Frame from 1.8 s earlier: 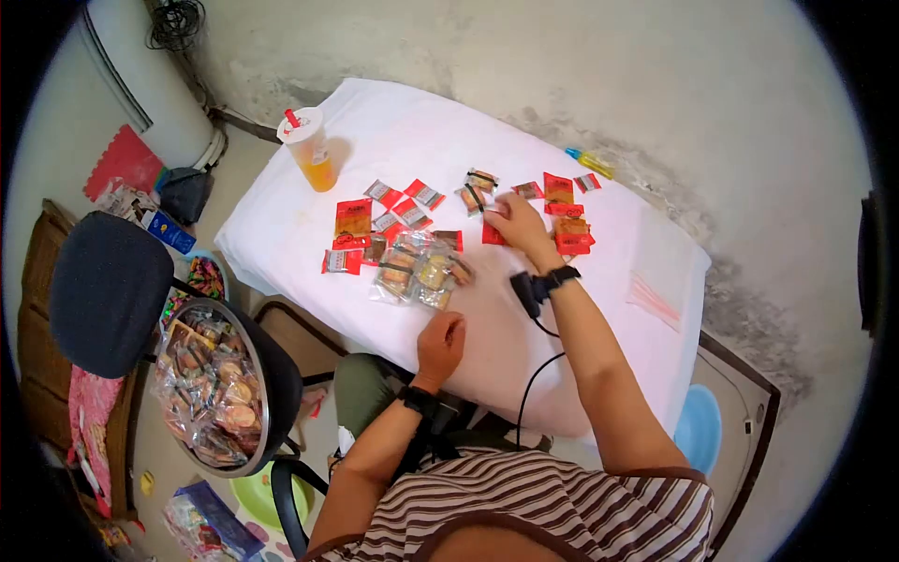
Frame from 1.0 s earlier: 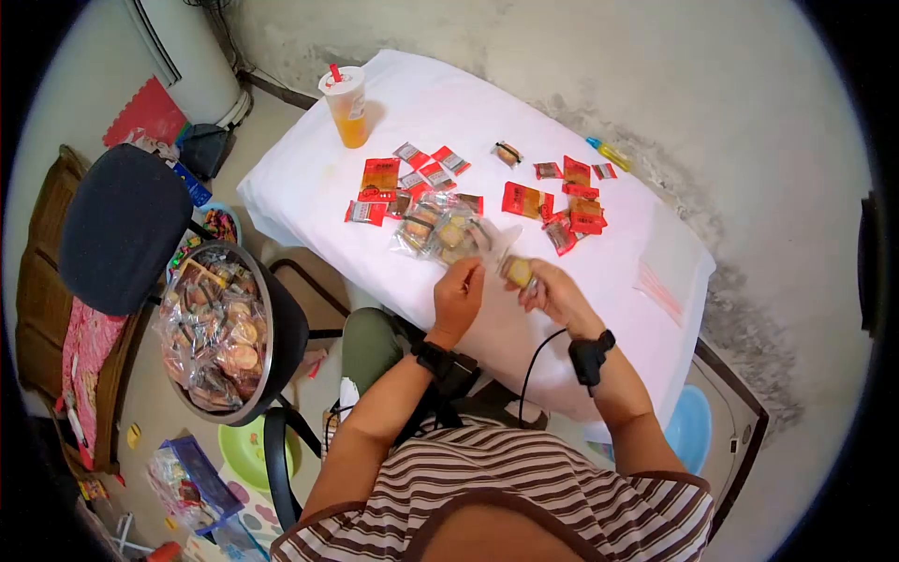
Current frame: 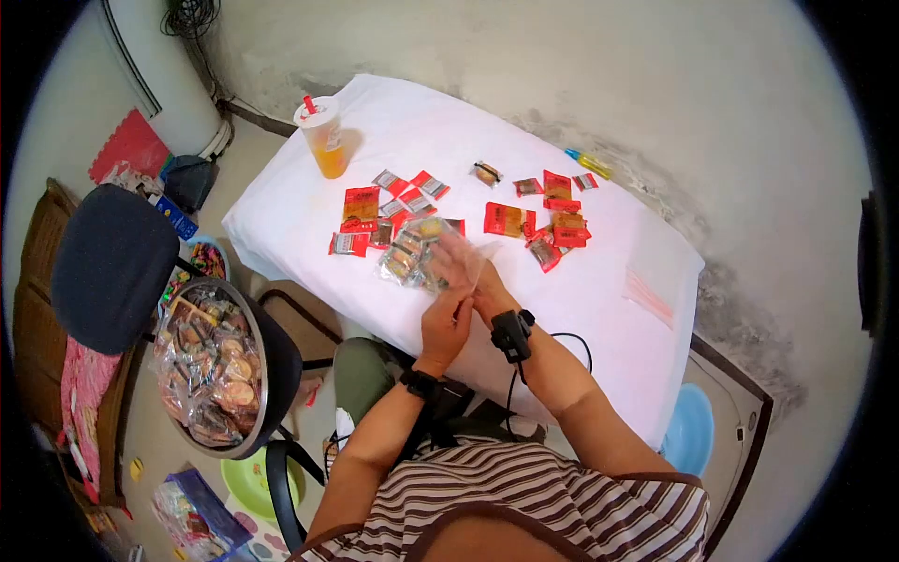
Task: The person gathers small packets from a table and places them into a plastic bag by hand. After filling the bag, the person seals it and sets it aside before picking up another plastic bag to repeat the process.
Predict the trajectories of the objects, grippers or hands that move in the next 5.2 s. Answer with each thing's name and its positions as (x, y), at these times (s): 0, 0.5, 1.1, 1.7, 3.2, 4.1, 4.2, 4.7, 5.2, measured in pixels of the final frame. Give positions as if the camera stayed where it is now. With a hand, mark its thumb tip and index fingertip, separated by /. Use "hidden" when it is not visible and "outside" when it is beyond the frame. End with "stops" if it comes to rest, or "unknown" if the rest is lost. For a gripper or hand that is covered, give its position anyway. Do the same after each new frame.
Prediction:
clear zip bag of wrapped cakes: (430, 257) (431, 257) (430, 259) (435, 265) (531, 300) (523, 316) (532, 317) (537, 315) (535, 325)
small clear-wrapped cake: (486, 173) (486, 173) (489, 173) (484, 288) hidden hidden hidden hidden hidden
left hand: (469, 297)/(469, 287) (464, 295)/(464, 290) (470, 302)/(469, 295) (475, 302)/(473, 294) (471, 237)/(471, 228) (482, 254)/(488, 242) (491, 258)/(497, 242) (502, 280)/(496, 265) (505, 290)/(500, 284)
right hand: (461, 238)/(449, 227) (519, 238)/(508, 245) (489, 179)/(496, 169) (499, 280)/(488, 281) (591, 258)/(589, 251) (565, 317)/(576, 306) (577, 304)/(584, 299) (586, 294)/(592, 286) (570, 313)/(576, 299)

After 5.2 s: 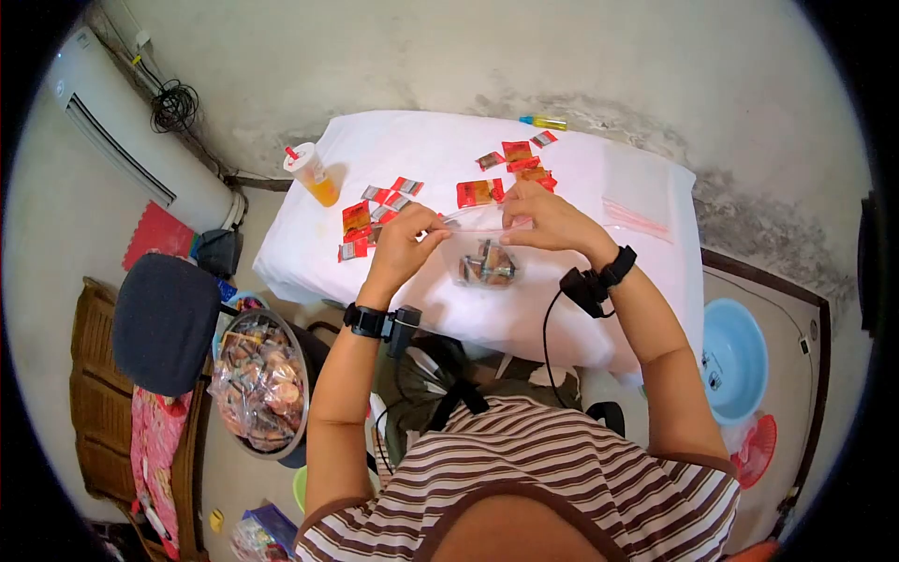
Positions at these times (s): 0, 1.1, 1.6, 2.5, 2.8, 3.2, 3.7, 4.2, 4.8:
clear zip bag of wrapped cakes: (482, 251) (485, 251) (485, 252) (484, 253) (484, 252) (485, 252) (494, 255) (481, 241) (491, 272)
left hand: (446, 230)/(440, 227) (430, 228)/(424, 220) (428, 226)/(424, 223) (424, 227)/(421, 226) (423, 225)/(419, 224) (422, 225)/(419, 224) (497, 212)/(493, 193) (427, 213)/(424, 211) (458, 315)/(460, 312)
right hand: (509, 233)/(513, 221) (522, 206)/(526, 201) (526, 201)/(528, 200) (535, 200)/(537, 200) (533, 199)/(533, 200) (535, 199)/(534, 200) (519, 199)/(522, 199) (520, 182)/(523, 182) (554, 287)/(552, 288)

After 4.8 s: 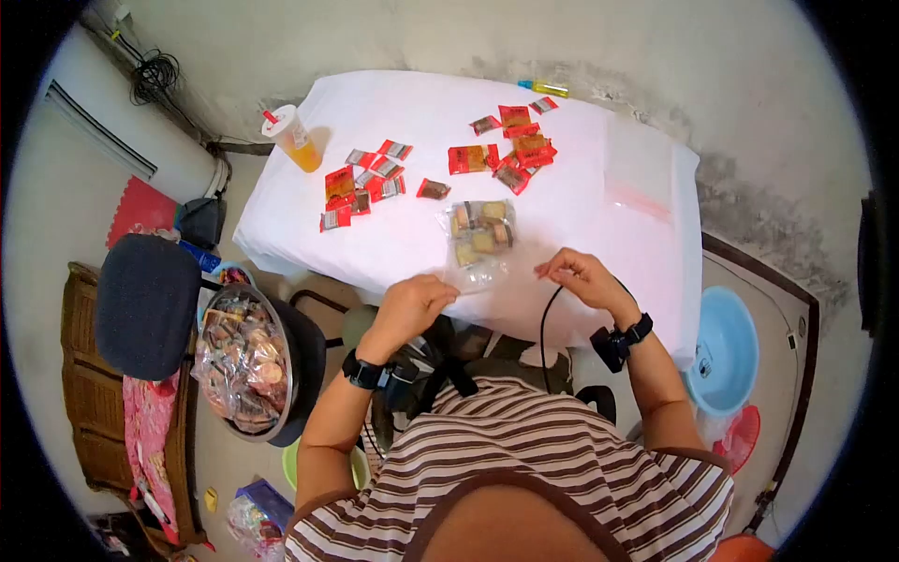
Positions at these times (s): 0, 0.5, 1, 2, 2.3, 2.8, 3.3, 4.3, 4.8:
clear zip bag of wrapped cakes: (485, 247) (486, 247) (481, 233) (475, 221) (331, 290) (220, 357) (231, 345) stops
left hand: (448, 295)/(451, 292) (443, 248)/(447, 226) (495, 280)/(500, 236) (442, 222)/(446, 211) (276, 289)/(292, 277) (194, 384)/(206, 382) (213, 362)/(197, 354) (422, 260)/(427, 243) (420, 270)/(425, 255)
right hand: (554, 268)/(551, 268) (530, 229)/(532, 234) (512, 257)/(508, 228) (505, 213)/(506, 179) (484, 232)/(475, 204) (458, 250)/(446, 228) (494, 248)/(489, 232) (651, 192)/(651, 191) (654, 186)/(653, 184)

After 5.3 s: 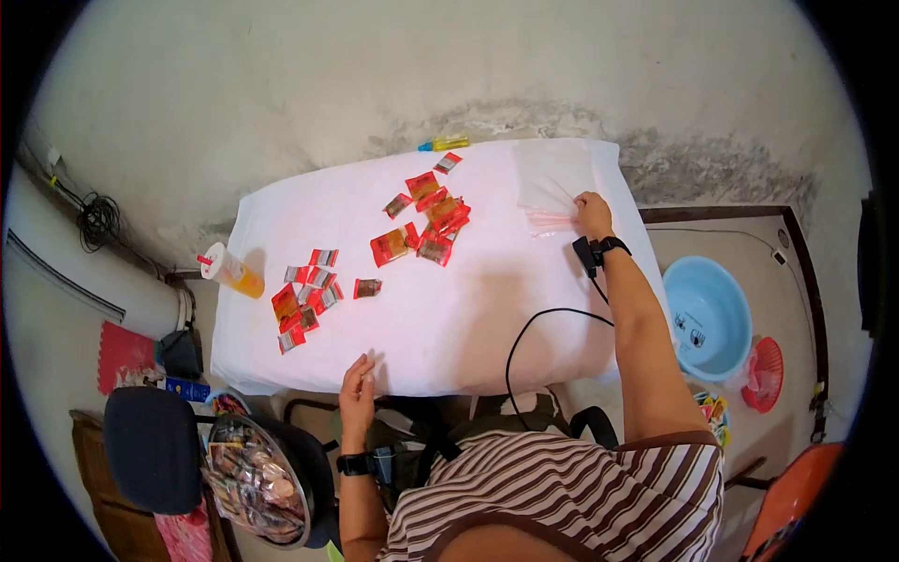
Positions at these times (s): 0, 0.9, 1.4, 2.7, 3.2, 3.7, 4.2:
clear zip bag: (553, 190) (423, 236) (382, 293) (220, 378) (255, 346) (315, 316) (320, 321)
bunch of red and silver snack packets: (306, 298) (306, 298) (306, 298) (305, 292) (351, 256) stops
left hand: (370, 374)/(371, 358) (407, 274)/(393, 264) (377, 347)/(353, 334) (217, 436)/(217, 431) (243, 386)/(245, 383) (318, 345)/(314, 338) (336, 341)/(329, 333)
right hand: (578, 199)/(577, 199) (409, 290)/(418, 283) (414, 304)/(411, 303) (285, 354)/(264, 335) (327, 301)/(319, 274) (406, 236)/(402, 217) (403, 229)/(405, 221)

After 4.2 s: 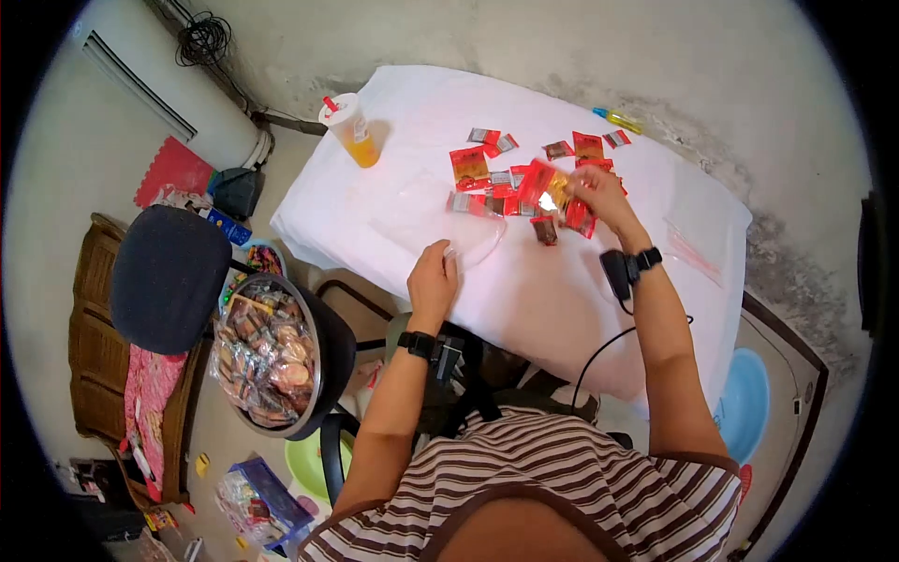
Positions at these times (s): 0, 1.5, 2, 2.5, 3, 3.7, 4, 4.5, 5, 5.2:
clear zip bag: (440, 225) (428, 255) (429, 248) (418, 243) (419, 240) (443, 248) (440, 249) (457, 253) stops
large red snack packet: (546, 187) (441, 245) (439, 238) (427, 232) (424, 224) (448, 232) (447, 229) stops
left hand: (450, 254)/(447, 242) (465, 290)/(454, 277) (476, 270)/(467, 243) (473, 262)/(462, 233) (446, 292)/(436, 255) (459, 295)/(461, 259) (470, 303)/(466, 269) (475, 302)/(461, 276) (476, 302)/(470, 298) (480, 299)/(475, 298)
right hand: (573, 180)/(577, 173) (508, 236)/(468, 242) (507, 230)/(471, 236) (485, 221)/(450, 222) (468, 219)/(443, 219) (469, 250)/(463, 237) (486, 233)/(472, 229) (560, 251)/(548, 257) (611, 193)/(622, 195) (614, 190)/(619, 194)

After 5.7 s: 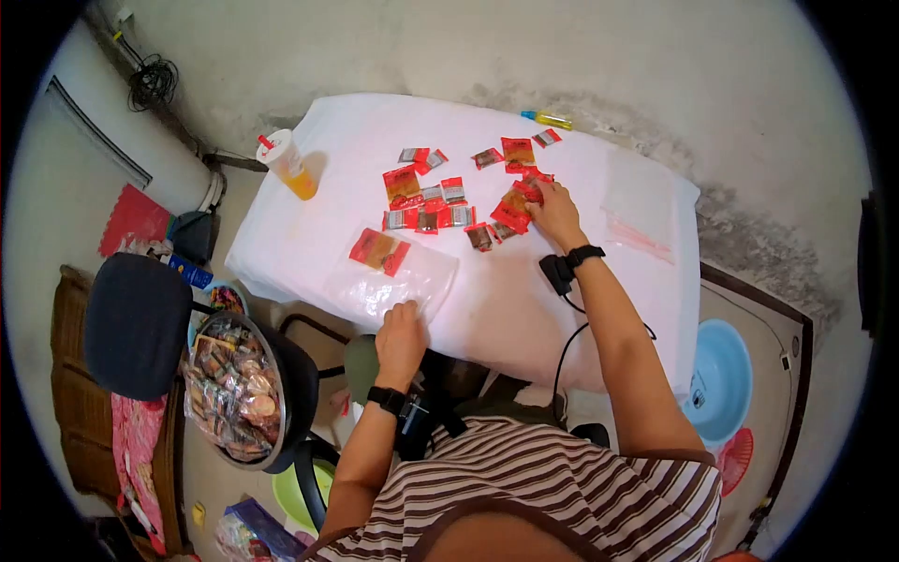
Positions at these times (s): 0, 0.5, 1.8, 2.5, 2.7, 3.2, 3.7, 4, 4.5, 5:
clear zip bag: (396, 275) (391, 280) (383, 279) (377, 280) (373, 279) (375, 283) (389, 277) stops
large red snack packet: (517, 205) (520, 207) (469, 290) (388, 286) (386, 285) (358, 282) stops
large red snack packet: hidden (528, 193) (528, 193) (528, 193) (528, 193) (528, 193) (528, 193) (526, 191) (533, 185) (534, 216)
right hand: (530, 203)/(541, 185) (528, 205)/(542, 193) (486, 286)/(485, 278) (407, 283)/(400, 281) (409, 286)/(405, 283) (397, 280)/(379, 278) (511, 237)/(511, 234) (527, 195)/(539, 200) (542, 187)/(550, 186) (541, 219)/(562, 213)

